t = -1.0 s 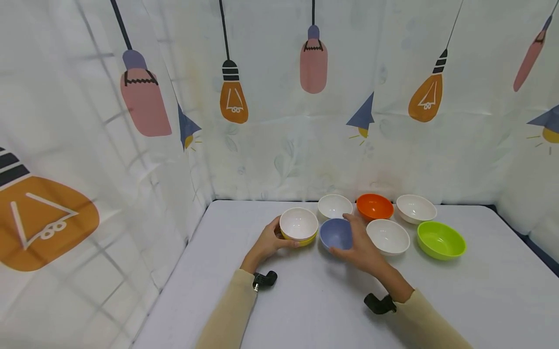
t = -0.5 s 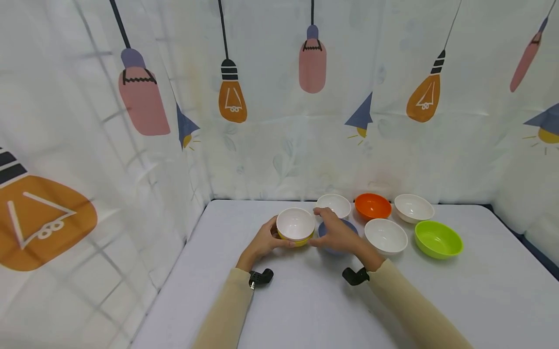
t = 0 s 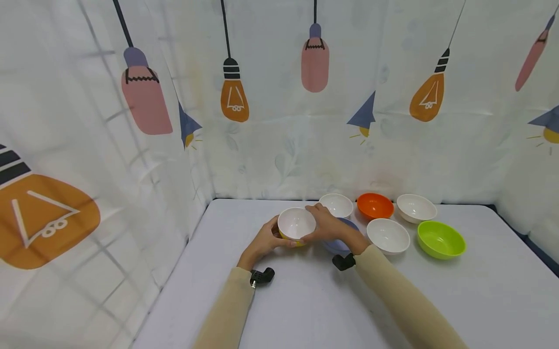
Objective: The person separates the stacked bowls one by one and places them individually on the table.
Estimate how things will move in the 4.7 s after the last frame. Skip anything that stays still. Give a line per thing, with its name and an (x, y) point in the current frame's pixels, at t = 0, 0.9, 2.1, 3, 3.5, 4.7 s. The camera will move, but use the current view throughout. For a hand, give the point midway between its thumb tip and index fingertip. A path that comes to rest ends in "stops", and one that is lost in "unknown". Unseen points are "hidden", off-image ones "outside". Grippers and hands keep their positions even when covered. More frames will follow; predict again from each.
small white bowl: (297, 224) (295, 222) (307, 218) (302, 231) (297, 238) (296, 237)
yellow bowl: (296, 241) (293, 239) (284, 221) (294, 207) stops
left hand: (285, 231) (285, 231) (279, 222) (276, 211) stops
right hand: (294, 225) (292, 224) (302, 221) (297, 234) (292, 241) (296, 231)

